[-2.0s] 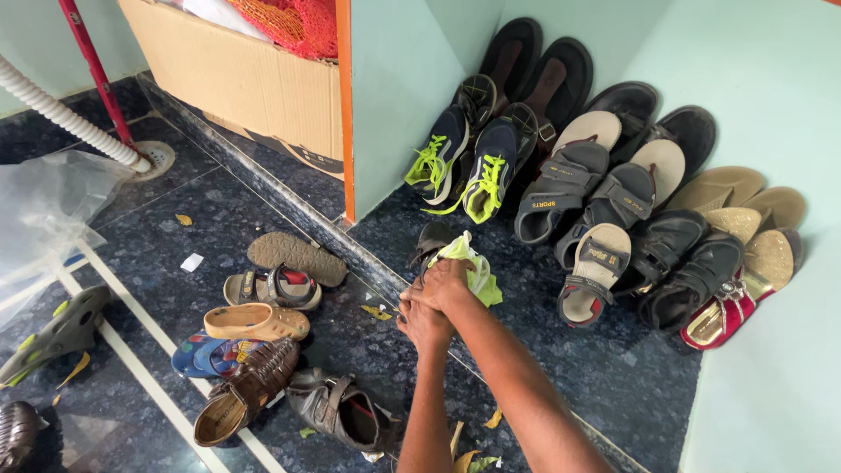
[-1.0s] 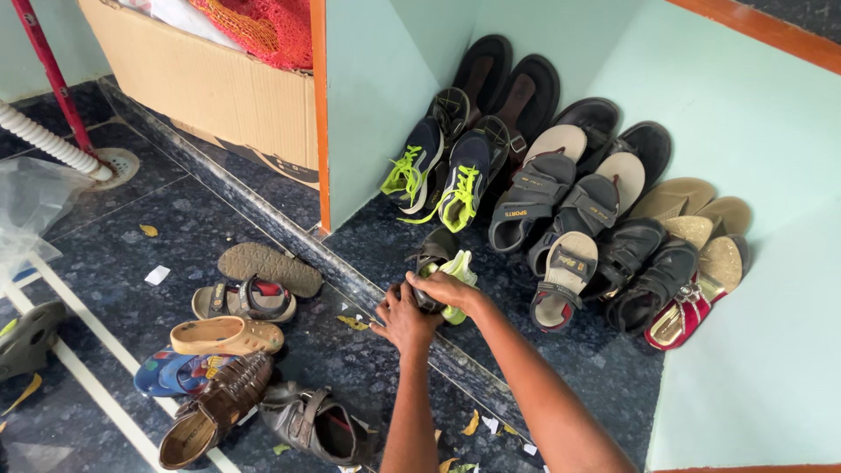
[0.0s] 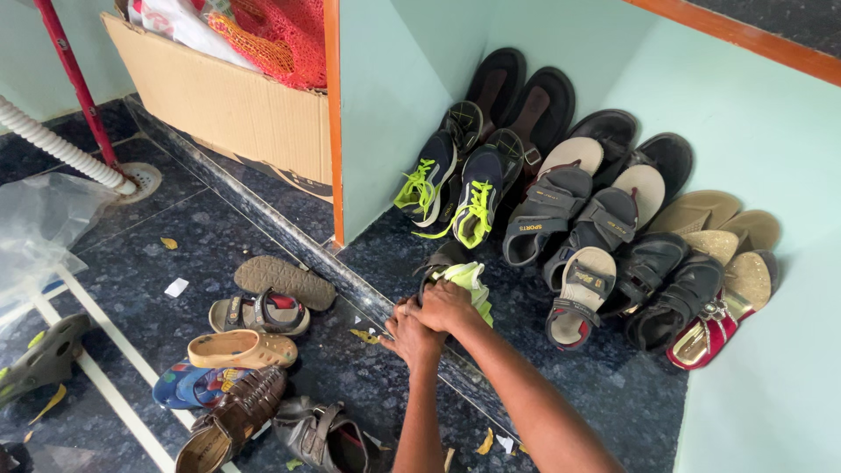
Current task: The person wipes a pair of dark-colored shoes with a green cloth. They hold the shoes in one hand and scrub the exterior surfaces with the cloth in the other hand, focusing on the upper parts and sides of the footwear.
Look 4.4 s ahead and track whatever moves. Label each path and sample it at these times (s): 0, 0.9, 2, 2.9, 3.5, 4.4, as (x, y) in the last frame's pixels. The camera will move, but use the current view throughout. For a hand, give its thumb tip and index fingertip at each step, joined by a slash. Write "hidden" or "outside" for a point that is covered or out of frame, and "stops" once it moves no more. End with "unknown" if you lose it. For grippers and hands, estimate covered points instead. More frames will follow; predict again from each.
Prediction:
green cloth: (469, 286) (474, 332) (484, 341) (495, 315) (512, 310) (519, 315)
dark velcro-strap shoe: (440, 271) (443, 297) (444, 296) (470, 273) (496, 278) (501, 274)
left hand: (447, 322)/(414, 296) (446, 343)/(417, 306) (449, 349)/(416, 310) (436, 313)/(426, 270) (468, 255)/(461, 255) (474, 244)/(460, 236)
right hand: (402, 307)/(431, 291) (505, 301)/(500, 308) (449, 322)/(450, 339) (454, 309)/(466, 314) (488, 305)/(507, 299) (490, 300)/(499, 301)

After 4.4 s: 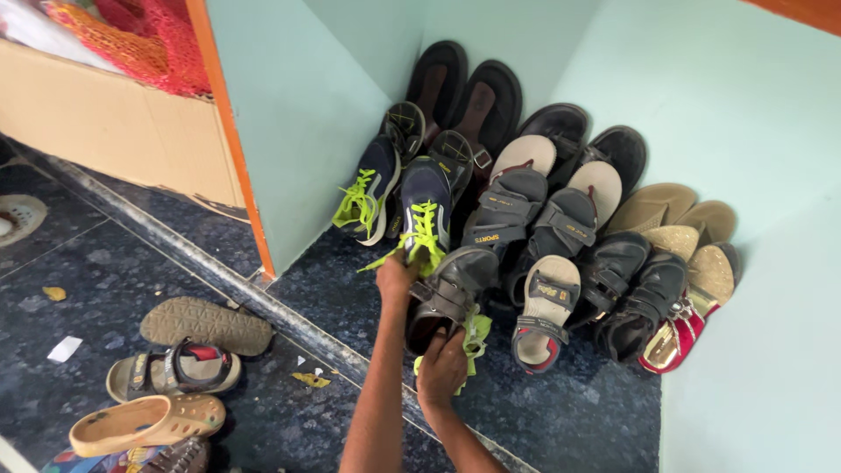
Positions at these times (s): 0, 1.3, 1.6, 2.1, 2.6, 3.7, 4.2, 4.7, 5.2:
green cloth: (473, 342) (472, 336) (475, 336) (471, 339) (472, 336) (451, 325) stops
dark velcro-strap shoe: (451, 297) (445, 295) (447, 296) (446, 295) (448, 287) (400, 251) (407, 256) stops
navy sneaker with neon laces: (424, 214) (419, 201) (420, 205) (403, 205) stops
left hand: (422, 260)/(406, 252) (405, 242)/(390, 241) (409, 243)/(392, 247) (398, 271)/(393, 278) (420, 339)/(402, 295) (378, 295)/(372, 298) (380, 296)/(375, 291) (385, 294)/(375, 291) (386, 291)/(374, 292)
right hand: (440, 329)/(451, 327) (438, 330)/(450, 325) (439, 328)/(446, 327) (437, 326)/(446, 328) (440, 323)/(443, 329) (407, 326)/(428, 300) stops

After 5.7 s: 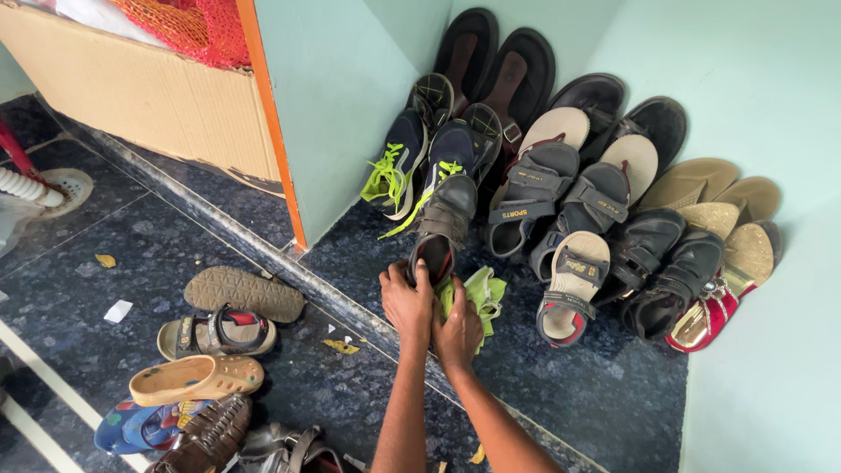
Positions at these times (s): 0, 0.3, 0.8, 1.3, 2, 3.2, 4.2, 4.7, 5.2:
green cloth: (481, 296) (480, 296) (481, 296) (480, 296) (480, 296) (490, 303) (455, 337) (422, 321) (369, 303)
dark velcro-strap shoe: (443, 229) (422, 223) (398, 224) (425, 223) stops
left hand: (420, 262)/(405, 263) (405, 268)/(400, 270) (400, 271)/(395, 264) (402, 264)/(393, 250) (401, 256)/(394, 246) (404, 322)/(403, 298) (387, 333)/(402, 303) (354, 316)/(369, 296) (315, 317)/(308, 281)
right hand: (433, 296)/(456, 277) (432, 297)/(456, 276) (431, 295)/(454, 277) (431, 296)/(452, 278) (427, 298)/(451, 278) (439, 299)/(462, 279) (400, 328)/(410, 319) (385, 354)/(388, 349) (323, 314)/(336, 278)

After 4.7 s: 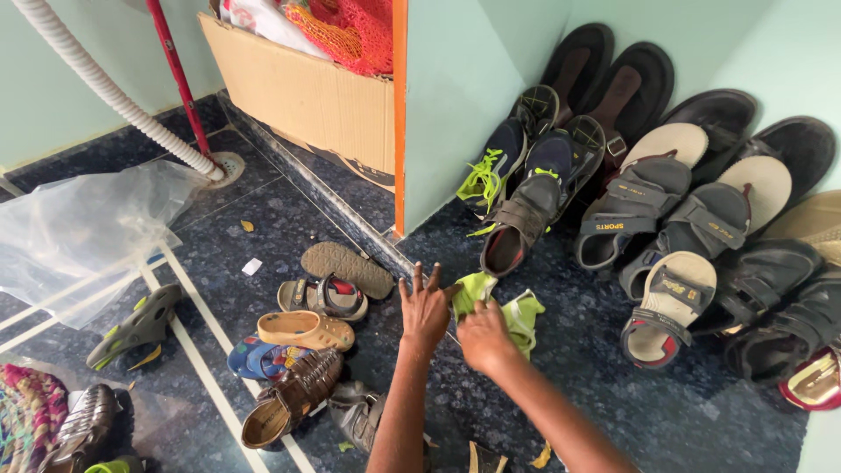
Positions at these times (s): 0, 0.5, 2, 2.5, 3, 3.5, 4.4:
green cloth: (506, 313) (458, 290) (542, 340) (569, 342) (602, 385) (646, 437) outside
left hand: (445, 298)/(460, 282) (410, 293)/(409, 261) (492, 323)/(480, 307) (511, 329)/(480, 306) (532, 360)/(514, 325) (599, 400)/(600, 374) (578, 442)/(560, 397)
right hand: (468, 336)/(471, 333) (416, 293)/(431, 263) (498, 330)/(497, 297) (536, 317)/(554, 293) (554, 383)/(559, 347) (593, 433)/(599, 388) outside/(652, 453)

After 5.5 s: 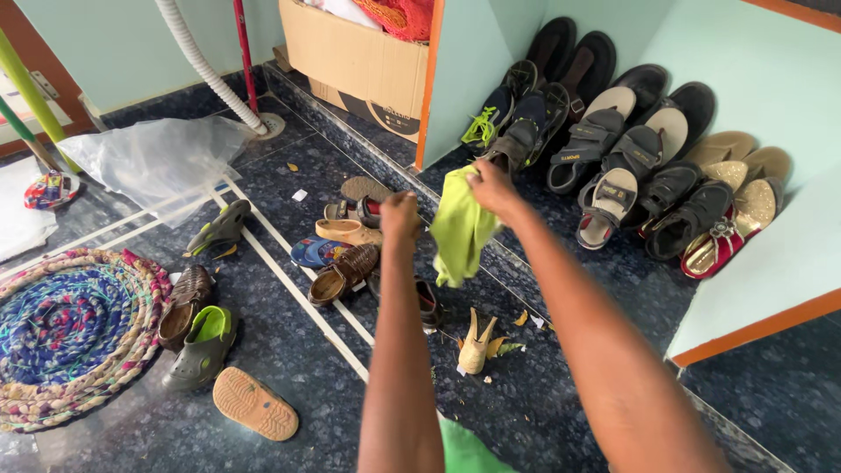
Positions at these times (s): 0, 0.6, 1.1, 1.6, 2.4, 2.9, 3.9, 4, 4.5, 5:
green cloth: (461, 223) (437, 223) (436, 229) (473, 261) (476, 262) (519, 267) (485, 201) (494, 203) (500, 220) (518, 229)
dark velcro-strap shoe: (423, 300) (423, 300) (423, 300) (423, 300) (409, 286) (424, 274) (486, 223) (488, 221) (488, 223) (502, 214)
left hand: (415, 192)/(412, 192) (409, 194)/(402, 190) (400, 209)/(391, 203) (444, 273)/(441, 275) (471, 278)/(466, 272) (455, 244)/(449, 243) (466, 186)/(472, 184) (472, 185)/(476, 181) (465, 178)/(469, 174) (482, 175)/(487, 170)
right hand: (466, 173)/(472, 164) (424, 196)/(433, 181) (433, 180)/(445, 174) (461, 222)/(468, 217) (461, 226)/(470, 221) (504, 229)/(513, 221) (499, 222)/(488, 212) (502, 214)/(499, 204) (513, 220)/(499, 210) (512, 192)/(507, 190)

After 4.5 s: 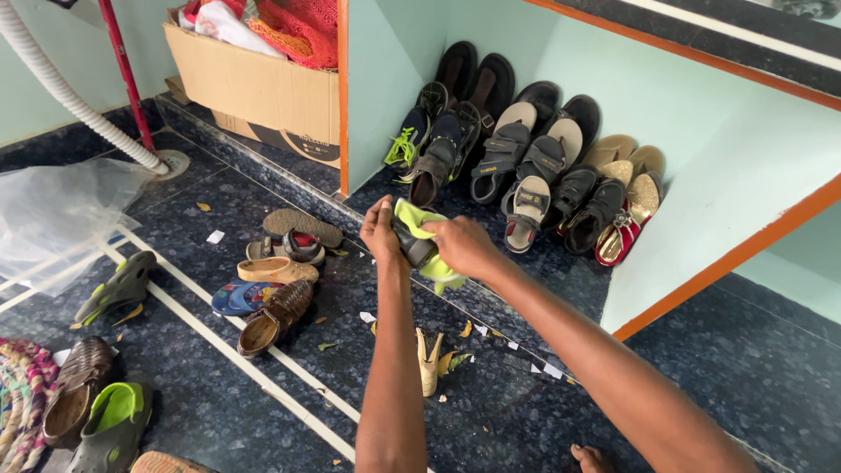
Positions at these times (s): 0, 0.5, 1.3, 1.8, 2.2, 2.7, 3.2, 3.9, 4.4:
green cloth: (427, 239) (445, 245) (439, 221) (435, 229) (453, 199) (467, 168) (484, 135) (404, 149) (409, 149)
dark velcro-strap shoe: (415, 243) (428, 232) (429, 217) (422, 208) (425, 192) (436, 193) (428, 133) (394, 139) (412, 126)
left hand: (386, 202)/(389, 197) (403, 197)/(407, 192) (399, 187)/(397, 185) (394, 179)/(390, 178) (392, 176)/(388, 170) (437, 192)/(426, 200) (435, 171)/(437, 164) (379, 166)/(401, 151) (363, 168)/(400, 152)
right hand: (440, 238)/(424, 229) (434, 211)/(428, 208) (434, 198)/(427, 195) (432, 202)/(428, 197) (452, 171)/(444, 175) (463, 162)/(487, 142) (506, 133)/(490, 134) (403, 149)/(402, 135) (406, 146)/(412, 129)

